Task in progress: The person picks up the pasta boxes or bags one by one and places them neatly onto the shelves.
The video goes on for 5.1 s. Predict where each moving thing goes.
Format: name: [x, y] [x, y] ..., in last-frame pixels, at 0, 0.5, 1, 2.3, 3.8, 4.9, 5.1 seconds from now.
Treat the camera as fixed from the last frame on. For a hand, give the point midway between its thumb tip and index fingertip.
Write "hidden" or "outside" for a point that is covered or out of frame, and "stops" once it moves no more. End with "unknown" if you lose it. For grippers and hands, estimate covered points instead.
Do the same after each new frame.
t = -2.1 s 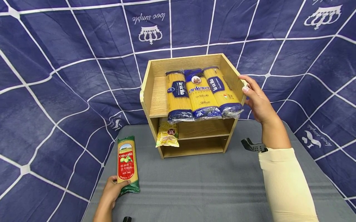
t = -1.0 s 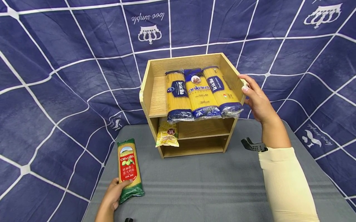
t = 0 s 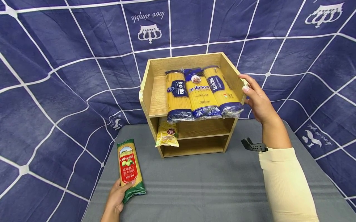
green and red Olivoila spaghetti bag: [130, 168] [129, 167] [129, 164] [130, 160] [133, 161] [144, 165] [146, 164]
left hand: [129, 181] [129, 180] [129, 179] [130, 181] [132, 185] [139, 189] [140, 188]

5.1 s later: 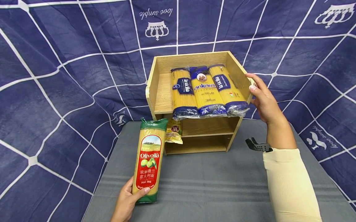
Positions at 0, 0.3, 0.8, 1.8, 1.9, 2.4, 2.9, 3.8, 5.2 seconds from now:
green and red Olivoila spaghetti bag: [150, 160] [152, 160] [158, 159] [170, 159] [170, 159] [176, 158] [180, 156] [188, 154] [194, 146]
left hand: [144, 184] [146, 183] [151, 182] [161, 182] [162, 182] [167, 182] [173, 178] [182, 174] [192, 164]

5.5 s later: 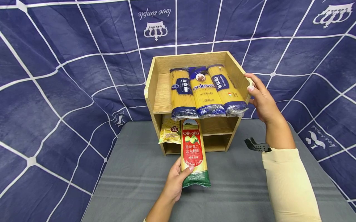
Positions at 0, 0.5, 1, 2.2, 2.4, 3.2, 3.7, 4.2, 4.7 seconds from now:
green and red Olivoila spaghetti bag: [192, 144] [192, 141] [192, 137] [191, 131] [191, 131] [191, 132] [191, 131] [191, 128] [191, 125]
left hand: [191, 162] [190, 158] [189, 154] [186, 152] [185, 154] [190, 158] [192, 158] [192, 153] [191, 147]

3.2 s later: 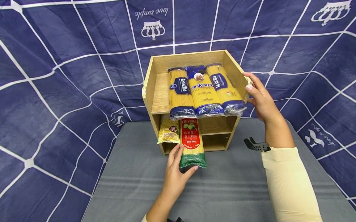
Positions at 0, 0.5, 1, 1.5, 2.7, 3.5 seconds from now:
green and red Olivoila spaghetti bag: [190, 131] [190, 131] [190, 128] [189, 125] stops
left hand: [189, 158] [191, 158] [191, 153] [189, 146] [189, 135] unknown

